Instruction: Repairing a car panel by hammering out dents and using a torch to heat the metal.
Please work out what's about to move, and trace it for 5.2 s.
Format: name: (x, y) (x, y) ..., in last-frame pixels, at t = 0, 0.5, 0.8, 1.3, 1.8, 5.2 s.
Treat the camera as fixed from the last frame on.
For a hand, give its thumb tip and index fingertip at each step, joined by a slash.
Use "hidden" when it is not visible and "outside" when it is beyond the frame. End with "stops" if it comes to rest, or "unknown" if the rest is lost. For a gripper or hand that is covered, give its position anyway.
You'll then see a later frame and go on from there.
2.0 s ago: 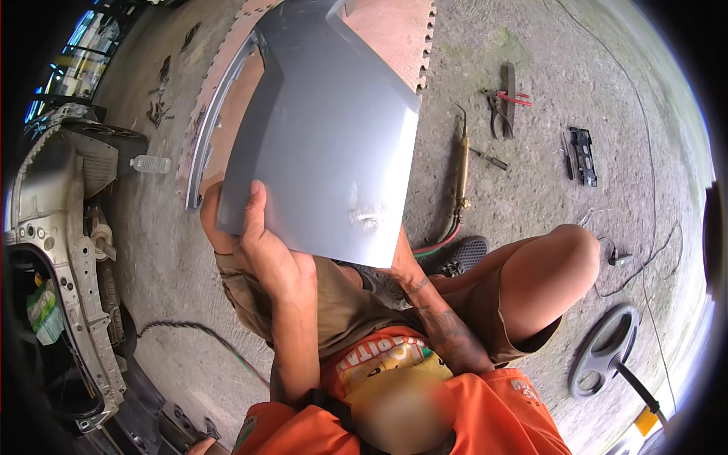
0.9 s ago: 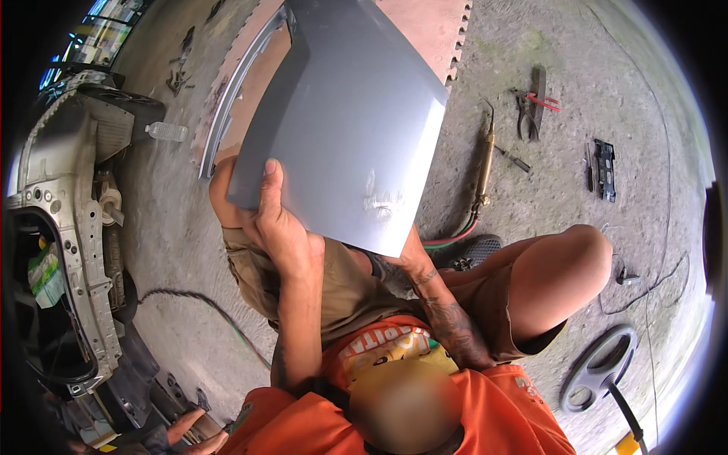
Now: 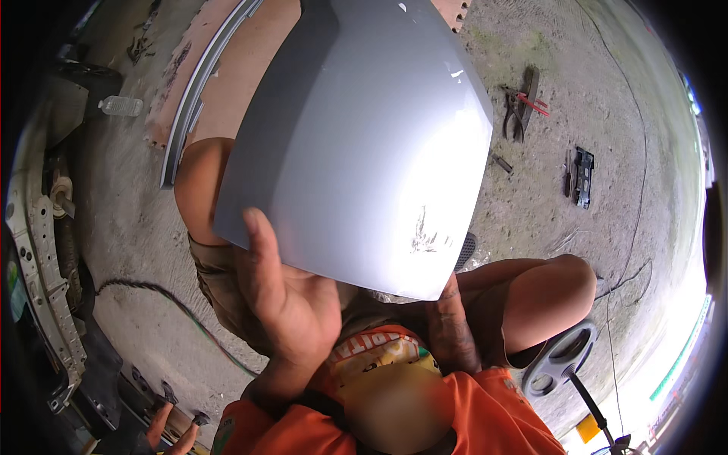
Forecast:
silver car body panel: (358, 142) (330, 104) (174, 9) (92, 95) (272, 166) (323, 27)
dark metal dolly block: hidden hidden hidden hidden (365, 218) (417, 193)
left hand: (276, 233)/(281, 191) (227, 200)/(253, 175) (213, 188)/(218, 178) (219, 185)/(194, 176) (164, 170)/(180, 161) (273, 57)/(260, 63)
right hand: (429, 261)/(417, 230) (389, 270)/(367, 205) (328, 251)/(326, 207) (325, 245)/(322, 203) (345, 226)/(341, 218) (416, 190)/(411, 195)

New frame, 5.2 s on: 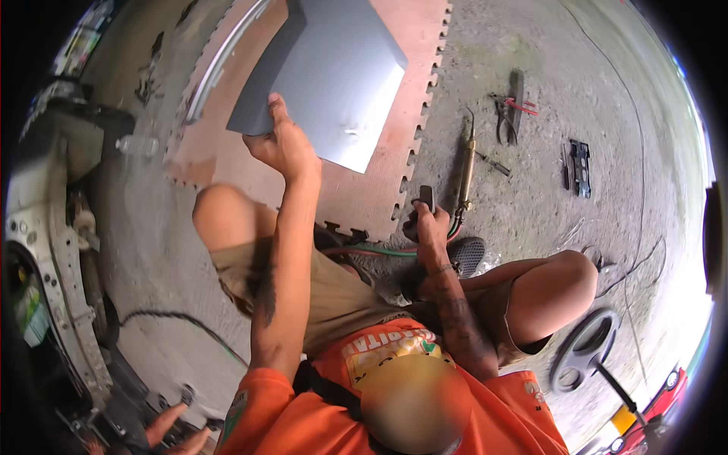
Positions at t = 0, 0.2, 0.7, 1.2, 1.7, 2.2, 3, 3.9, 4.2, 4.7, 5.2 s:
silver car body panel: (324, 74) (364, 61) (370, 75) (377, 93) stops
brass gas torch: (468, 171) (468, 171) (468, 171) (471, 168) (483, 172) (426, 163) (408, 158) (460, 164) (456, 215) (434, 213) (431, 204)
dark metal dolly block: (422, 205) (438, 189) (431, 191) (444, 197) stops
small black lighter: (359, 235) (359, 235) (359, 235) hidden hidden hidden (348, 65) (454, 173) (446, 231) (426, 221) (422, 214)
left hand: (284, 97)/(272, 102) (315, 100)/(308, 109) (346, 132)/(347, 146) (358, 238)/(356, 234) (372, 197)/(368, 187) (353, 142)/(353, 147) (337, 62)/(355, 74) (471, 173)/(459, 181) (467, 232)/(455, 244) (445, 221)/(438, 233) (439, 214)/(435, 225)
right hand: (422, 203)/(419, 208) (427, 191)/(430, 195) (442, 195)/(445, 199) (463, 199)/(485, 200) (458, 198)/(475, 183) (429, 218)/(428, 203) (406, 235)/(410, 213) (467, 219)/(454, 230) (463, 281)/(466, 284) (445, 273)/(454, 277) (441, 264)/(450, 267)

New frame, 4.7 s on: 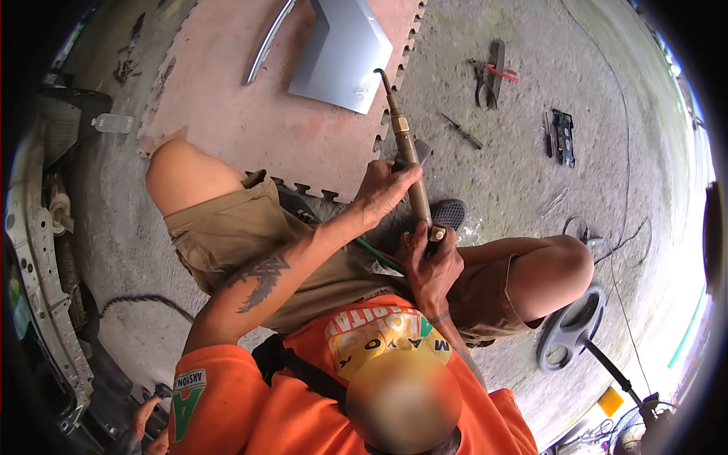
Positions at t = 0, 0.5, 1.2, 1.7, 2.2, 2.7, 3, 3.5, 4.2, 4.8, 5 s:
silver car body panel: (341, 43) (341, 43) (341, 43) (341, 43) (341, 43) (341, 43) (341, 43) (341, 43) (351, 44) outside outside
brass gas torch: (407, 159) (404, 150) (403, 146) (405, 146) (407, 146) (406, 147) (407, 146) (464, 100) (469, 110) stops
small black lighter: (398, 166) (393, 159) (393, 158) (395, 160) (396, 161) (395, 162) (396, 162) (448, 107) (356, 113) (312, 121) (312, 121)
left hand: (420, 169)/(413, 185) (413, 162)/(409, 177) (413, 161)/(410, 176) (415, 164)/(410, 178) (416, 164)/(412, 178) (415, 165)/(411, 179) (415, 166)/(411, 179) (474, 119)/(450, 125) (310, 85)/(316, 97) outside outside

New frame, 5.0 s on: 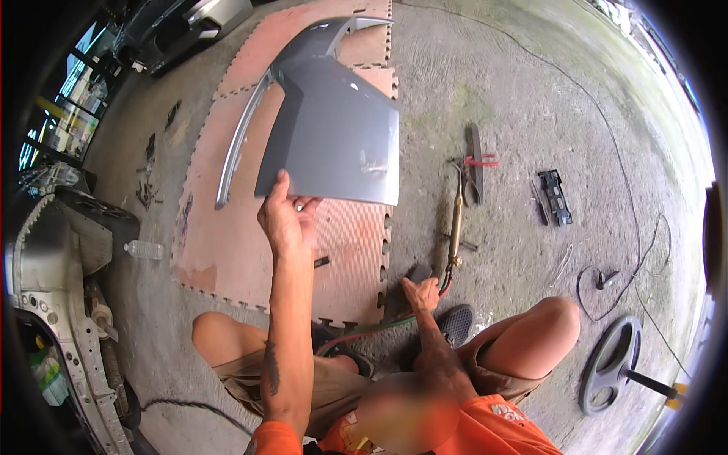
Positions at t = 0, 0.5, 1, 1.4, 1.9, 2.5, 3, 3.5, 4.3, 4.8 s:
silver car body panel: (328, 125) (283, 83) (230, 75) (209, 136) (220, 201) (297, 240) (296, 274) (298, 286) (303, 295) (295, 295)
dark metal dolly block: (419, 276) (425, 264) (436, 268) (421, 266) (377, 280) hidden hidden hidden hidden hidden
left hand: (288, 170)/(294, 169) (200, 97)/(212, 94) (152, 137)/(155, 134) (165, 231)/(171, 218) (161, 266)/(167, 254) (250, 293)/(256, 285) (242, 321)/(246, 317) (240, 323)/(246, 315) (253, 327)/(262, 314) (253, 322)/(251, 311)
right hand: (409, 281)/(431, 282) (412, 269)/(418, 265) (412, 274)/(420, 268) (412, 274)/(420, 268) (372, 281)/(373, 277) (342, 314)/(339, 298) (338, 332)/(331, 316) (343, 347)/(338, 320) (357, 339)/(349, 324) (349, 340)/(340, 327)

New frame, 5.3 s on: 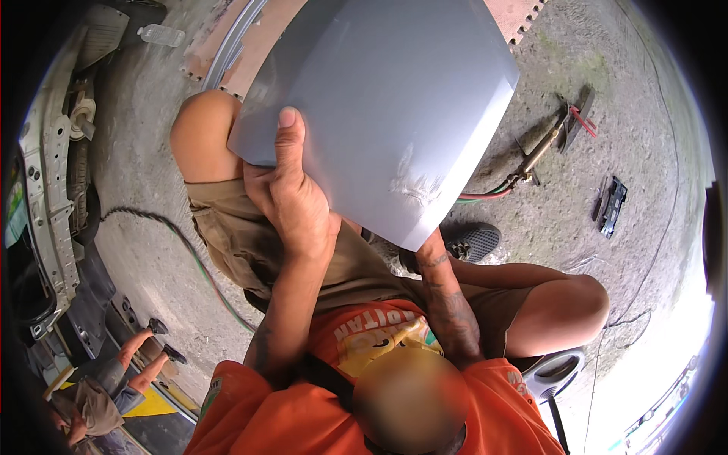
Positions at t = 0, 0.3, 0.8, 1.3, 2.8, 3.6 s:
silver car body panel: (381, 102) (377, 102) (388, 97) (386, 93) (377, 73) (374, 90)
left hand: (287, 113)/(282, 101) (287, 116)/(279, 103) (287, 107)/(279, 95) (283, 113)/(293, 105) (292, 107)/(290, 98) (302, 112)/(283, 100)
right hand: (378, 200)/(379, 176) (378, 197)/(370, 175) (413, 191)/(389, 172) (384, 193)/(373, 174) (352, 181)/(354, 159) (370, 180)/(375, 159)

